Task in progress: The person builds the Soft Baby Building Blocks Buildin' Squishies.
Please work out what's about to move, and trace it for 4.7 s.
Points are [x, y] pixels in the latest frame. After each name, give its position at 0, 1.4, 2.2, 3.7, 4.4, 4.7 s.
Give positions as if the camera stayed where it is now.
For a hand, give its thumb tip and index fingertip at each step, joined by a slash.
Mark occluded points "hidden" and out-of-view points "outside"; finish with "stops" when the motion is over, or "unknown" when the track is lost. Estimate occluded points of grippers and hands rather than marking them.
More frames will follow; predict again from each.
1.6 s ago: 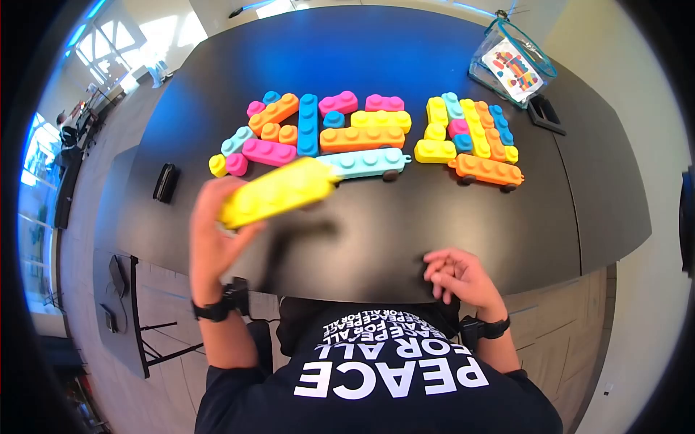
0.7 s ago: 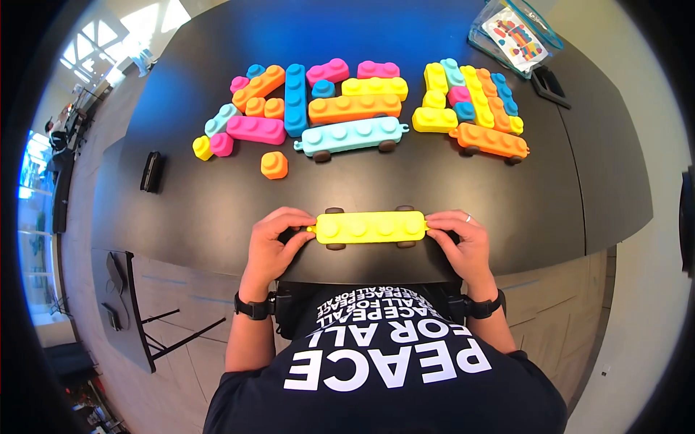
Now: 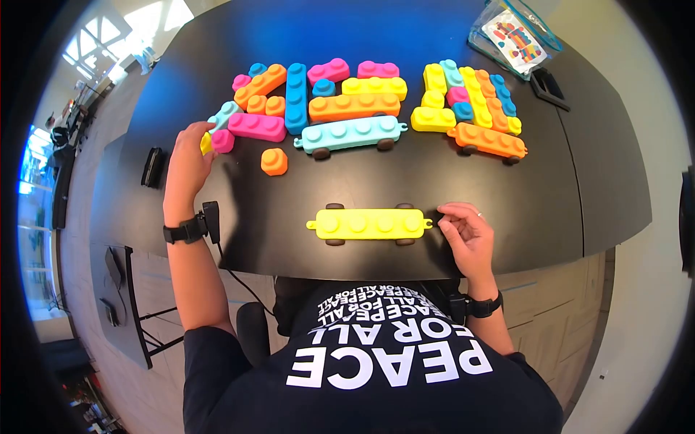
yellow wheeled base: [369, 224] [368, 224] [361, 222] [364, 238] [361, 239] [354, 239]
pink one-stud block: [223, 141] [324, 223] [318, 220] [323, 225] [326, 227] [321, 223]
pink three-stud block: [257, 127] [257, 127] [261, 125] [376, 223] stops
left hand: [212, 152]/[212, 125] [331, 241]/[331, 206] [247, 125]/[255, 116] [344, 242]/[343, 206] [345, 245]/[354, 207] [208, 143]/[196, 116]
right hand: [440, 224]/[441, 208] [430, 228]/[430, 221] [434, 227]/[433, 221] [384, 244]/[379, 215] [386, 237]/[379, 218] [385, 234]/[378, 217]

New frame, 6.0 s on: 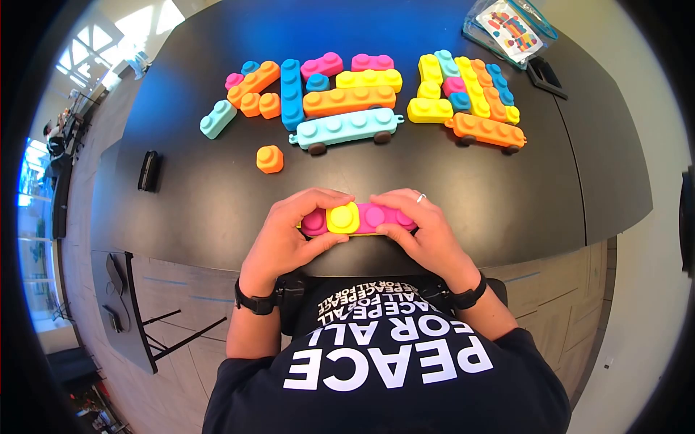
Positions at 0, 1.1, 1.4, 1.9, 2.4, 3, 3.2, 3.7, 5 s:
pink three-stud block: [376, 218] [375, 217] [375, 217] [372, 216] [372, 216] [356, 230] [361, 221] hidden [365, 229]
light blue two-stud block: [218, 118] [218, 118] [218, 118] [218, 118] [214, 115] [388, 217] [393, 210] [383, 212] [395, 217]
left hand: [346, 238]/[347, 204] [359, 232]/[352, 203] [359, 232]/[351, 202] [272, 169]/[254, 126] [213, 128]/[205, 107] [368, 241]/[363, 174] [358, 240]/[353, 199] [360, 241]/[356, 203] [271, 166]/[270, 133]
right hand: [379, 229]/[374, 199] [373, 231]/[377, 201] [374, 231]/[377, 201] [408, 230]/[411, 185] [417, 219]/[413, 185] [380, 242]/[377, 204] [386, 233]/[385, 198] [385, 228]/[379, 209] [395, 222]/[397, 208]

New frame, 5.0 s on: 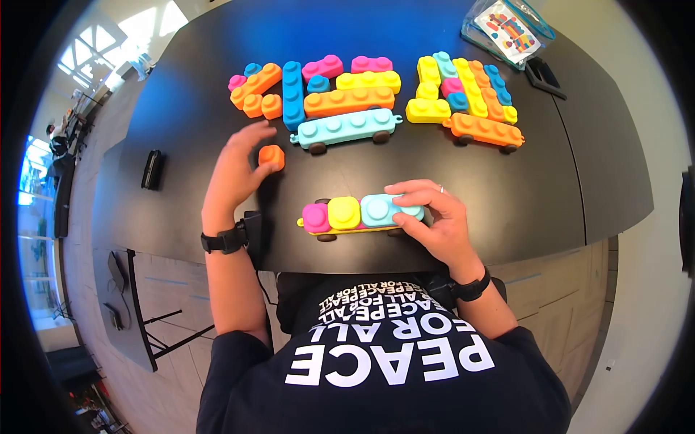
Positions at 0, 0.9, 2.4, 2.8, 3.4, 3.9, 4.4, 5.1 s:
yellow wheeled base: [354, 231] hidden hidden [335, 232] [366, 229] hidden hidden hidden
pink one-stud block: [315, 217] hidden hidden [288, 220] [283, 217] stops
pink three-stud block: [364, 227] hidden hidden [342, 227] hidden hidden hidden hidden
yellow one-stud block: [343, 213] [327, 216] [328, 216] [313, 214] hidden hidden hidden hidden
light blue two-stud block: [391, 210] [385, 209] [381, 210] [373, 211] [369, 225] [369, 213] [365, 210] [363, 220]
orange one-stud block: [271, 157] [352, 203] [353, 210] [345, 209] stops
orange one-stud block: [271, 105] [271, 105] [271, 105] [271, 105] [373, 198] [401, 201] [387, 200] [383, 206]
left hand: [272, 165]/[272, 132] [359, 228]/[360, 182] [359, 223]/[356, 187] [267, 112]/[271, 94] [368, 218]/[371, 192] [362, 228]/[362, 192] [366, 224]/[358, 186] [367, 227]/[356, 188]
right hand: [393, 218]/[395, 204] [377, 226]/[382, 182] [371, 228]/[374, 190] [363, 229]/[366, 192] [361, 232]/[373, 160] [382, 229]/[394, 169] [372, 228]/[380, 175] [372, 229]/[372, 187]

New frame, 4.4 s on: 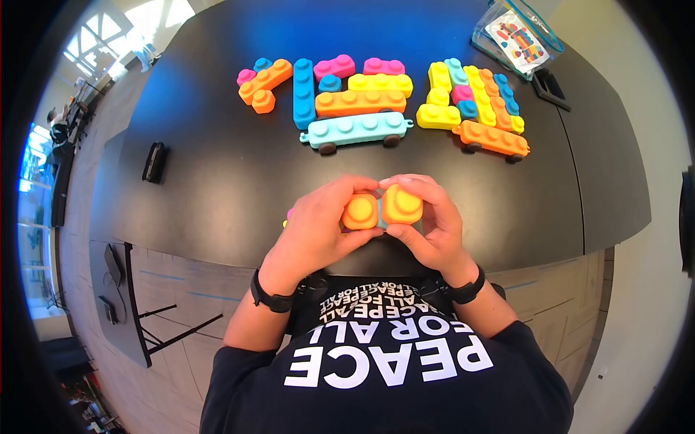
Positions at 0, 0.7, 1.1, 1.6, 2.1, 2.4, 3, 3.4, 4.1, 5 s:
yellow wheeled base: hidden hidden hidden [316, 226] [309, 226] [309, 224] [312, 222] [315, 220] [319, 220] [295, 209]
pink three-stud block: hidden hidden hidden hidden hidden hidden [309, 214] [311, 213] hidden [293, 206]
light blue two-stud block: [381, 215] [378, 224] [376, 228] [311, 220] [306, 218] [305, 217] [305, 213] [306, 212] [314, 214] [289, 199]
orange one-stud block: [359, 212] [359, 211] [356, 212] [265, 215] hidden hidden hidden hidden hidden hidden
orange one-stud block: [402, 205] [396, 210] [393, 209] [294, 211] [287, 210] [285, 211] [284, 207] [285, 204] [295, 213] [273, 188]
light blue wheeled base: [356, 129] [356, 129] [356, 129] [356, 129] [348, 133] [374, 178] [378, 208] [379, 208] [376, 207] [358, 194]
left hand: [378, 227]/[372, 189] [378, 231]/[369, 192] [375, 234]/[366, 191] [298, 234]/[286, 185] [289, 233]/[281, 197] [291, 231]/[284, 199] [290, 228]/[283, 193] [293, 227]/[284, 192] [298, 229]/[292, 197] [272, 208]/[268, 176]
right hand: [385, 232]/[396, 180] [383, 233]/[387, 192] [378, 235]/[380, 184] [423, 200]/[429, 154] [363, 150]/[350, 119] [385, 193]/[377, 167] [387, 224]/[378, 197] [388, 224]/[378, 196] [386, 223]/[377, 195] [369, 207]/[360, 178]

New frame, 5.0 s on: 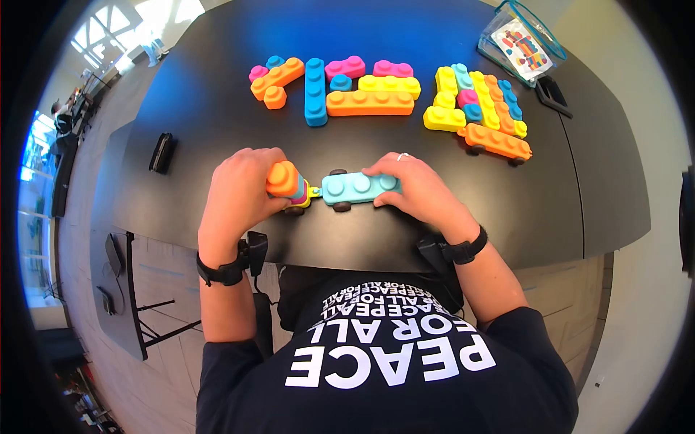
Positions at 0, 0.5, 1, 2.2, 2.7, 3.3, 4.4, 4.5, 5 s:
yellow wheeled base: [304, 201] [306, 199] [303, 193] [248, 198] stops
pink three-stud block: [302, 197] [305, 195] hidden hidden [251, 204] stops
light blue two-stud block: [299, 191] [301, 190] [295, 187] hidden hidden [259, 198] stops
orange one-stud block: [283, 179] [284, 179] [277, 179] [268, 176] stops
light blue wheeled base: [367, 188] [370, 185] [370, 185] [364, 197] [367, 203] stops
orange four-stud block: [369, 103] [369, 102] [383, 115] [362, 179] [365, 183] [364, 184] [371, 195] stops
yellow three-stud block: [389, 85] [389, 85] [389, 85] [389, 85] [389, 85] [389, 85] [380, 105] [385, 129] [382, 177]
left hand: [281, 199]/[279, 167] [296, 208]/[285, 156] [303, 207]/[278, 145] [309, 198]/[320, 169] [311, 197]/[318, 177] [310, 191]/[320, 174] [309, 191]/[321, 176] [310, 191]/[321, 175] [330, 194]/[344, 160]
right hand: [376, 203]/[368, 174] [394, 130]/[391, 92] [405, 132]/[407, 107] [401, 201]/[390, 169] [401, 204]/[395, 179] [409, 166]/[405, 136] [404, 123]/[403, 99] [412, 147]/[411, 116] [406, 200]/[411, 166]

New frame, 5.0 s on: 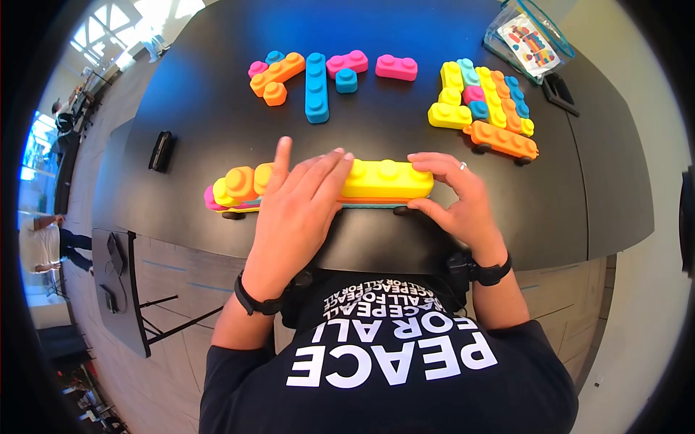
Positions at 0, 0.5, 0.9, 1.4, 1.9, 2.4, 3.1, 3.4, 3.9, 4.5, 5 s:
dark blue one-stud block: [345, 80] [345, 80] [345, 80] [345, 80] [345, 80] [345, 80] [371, 153] [341, 180] [323, 183] stops
left hand: [332, 196]/[346, 162] [341, 200]/[350, 178] unknown
right hand: [410, 202]/[415, 167] [409, 209]/[412, 177] [409, 208]/[415, 184] [409, 206]/[416, 184] [411, 207]/[415, 179] [360, 99]/[346, 82] [386, 165]/[390, 144] [388, 188]/[399, 167] [397, 192]/[398, 177] stops

